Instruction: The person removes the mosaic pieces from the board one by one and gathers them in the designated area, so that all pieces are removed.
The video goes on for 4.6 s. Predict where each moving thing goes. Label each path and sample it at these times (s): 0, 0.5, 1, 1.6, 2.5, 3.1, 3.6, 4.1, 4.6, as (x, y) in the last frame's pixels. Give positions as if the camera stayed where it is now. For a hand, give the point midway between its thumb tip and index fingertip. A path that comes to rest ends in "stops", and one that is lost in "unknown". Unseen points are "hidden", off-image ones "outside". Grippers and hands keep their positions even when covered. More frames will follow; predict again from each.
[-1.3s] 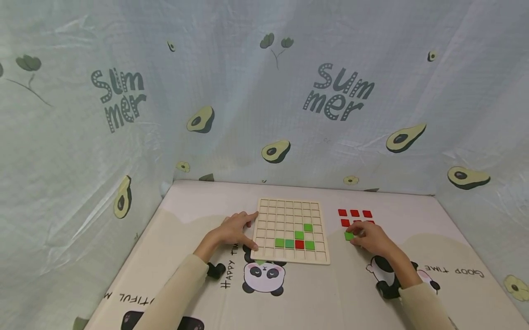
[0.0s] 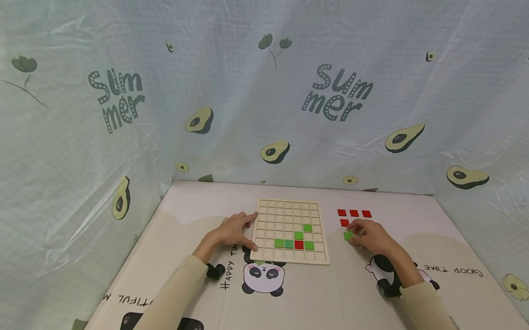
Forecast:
green square tile: (307, 227) (307, 227) (307, 227) (307, 228) (307, 227) (322, 226) (349, 229) (361, 234) (362, 235)
right hand: (344, 235) (322, 226) (307, 228) (306, 229) (305, 225) (320, 224) (347, 226) (358, 232) (359, 234)

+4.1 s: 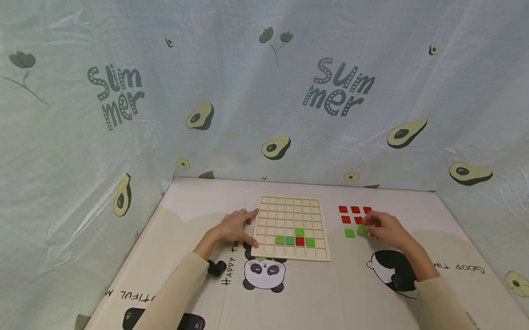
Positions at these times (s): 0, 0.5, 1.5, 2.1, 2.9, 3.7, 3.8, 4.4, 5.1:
right hand: (359, 228) (360, 230) (358, 232) (329, 225) (296, 230) stops

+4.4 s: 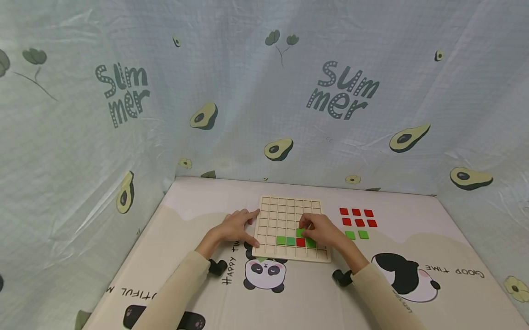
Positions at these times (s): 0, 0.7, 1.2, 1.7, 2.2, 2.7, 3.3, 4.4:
green square tile: (301, 233) (302, 232) (321, 229) (348, 227) (374, 233) (377, 235) stops
right hand: (297, 232) (299, 230) (318, 227) (345, 225) (371, 230) (373, 232) (372, 238) (370, 232)

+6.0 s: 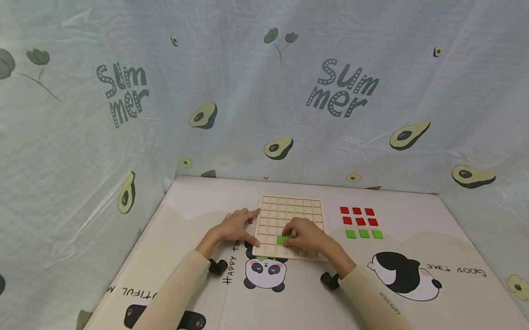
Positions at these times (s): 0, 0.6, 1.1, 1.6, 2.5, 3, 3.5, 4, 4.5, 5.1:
green square tile: (281, 239) (281, 240) (281, 239) (281, 239) (300, 231) (349, 221) (381, 214) (384, 215) (382, 213) (381, 212)
right hand: (279, 240) (279, 240) (279, 239) (278, 238) (298, 228) (346, 218) (378, 210) stops

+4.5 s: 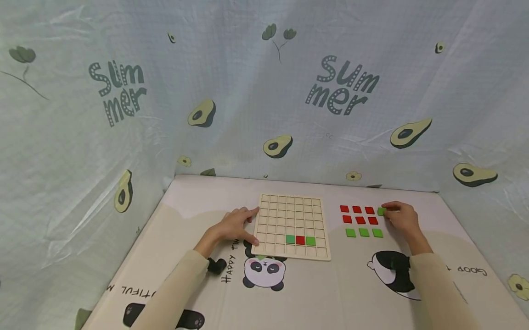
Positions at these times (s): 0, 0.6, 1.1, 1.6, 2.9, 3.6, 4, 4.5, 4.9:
right hand: (381, 209) (379, 210) (379, 211) (381, 211) (302, 228) (286, 245) (285, 242) stops

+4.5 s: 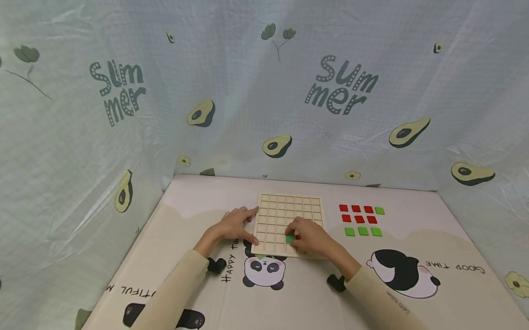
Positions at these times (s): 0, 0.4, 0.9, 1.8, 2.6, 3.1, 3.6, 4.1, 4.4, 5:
teal-green square tile: (289, 238) (290, 238) (289, 238) (305, 227) (351, 219) (377, 216) (384, 219) stops
right hand: (283, 239) (284, 239) (284, 237) (300, 226) (346, 217) (371, 213) (381, 217) stops

